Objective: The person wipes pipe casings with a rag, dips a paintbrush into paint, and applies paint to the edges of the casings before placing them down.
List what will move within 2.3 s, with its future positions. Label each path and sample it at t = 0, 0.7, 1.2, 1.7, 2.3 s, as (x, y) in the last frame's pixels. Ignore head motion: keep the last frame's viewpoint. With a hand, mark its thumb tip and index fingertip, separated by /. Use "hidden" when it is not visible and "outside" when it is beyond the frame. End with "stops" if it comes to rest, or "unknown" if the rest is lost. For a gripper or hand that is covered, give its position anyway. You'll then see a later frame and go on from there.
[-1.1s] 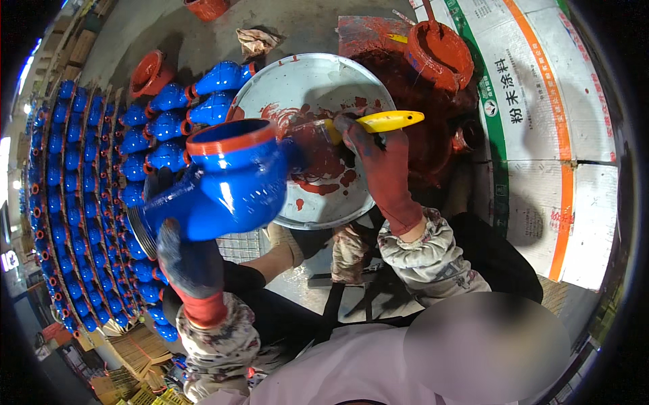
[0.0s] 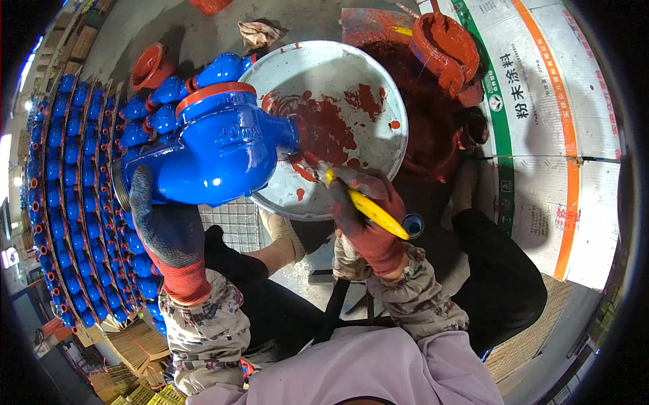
blue pipe casing with red rim: (211, 152) (220, 178) (214, 164) (220, 130) (214, 119)
yellow-handled paintbrush: (355, 198) (328, 70) (366, 131) (368, 133) (357, 137)
left hand: (139, 177)/(146, 152) (152, 230)/(137, 174) (145, 190)/(141, 150) (159, 169)/(163, 140) (152, 139)/(152, 106)
right hand: (334, 193)/(355, 172) (311, 79)/(328, 84) (340, 132)/(350, 116) (351, 133)/(356, 120) (341, 136)/(342, 123)

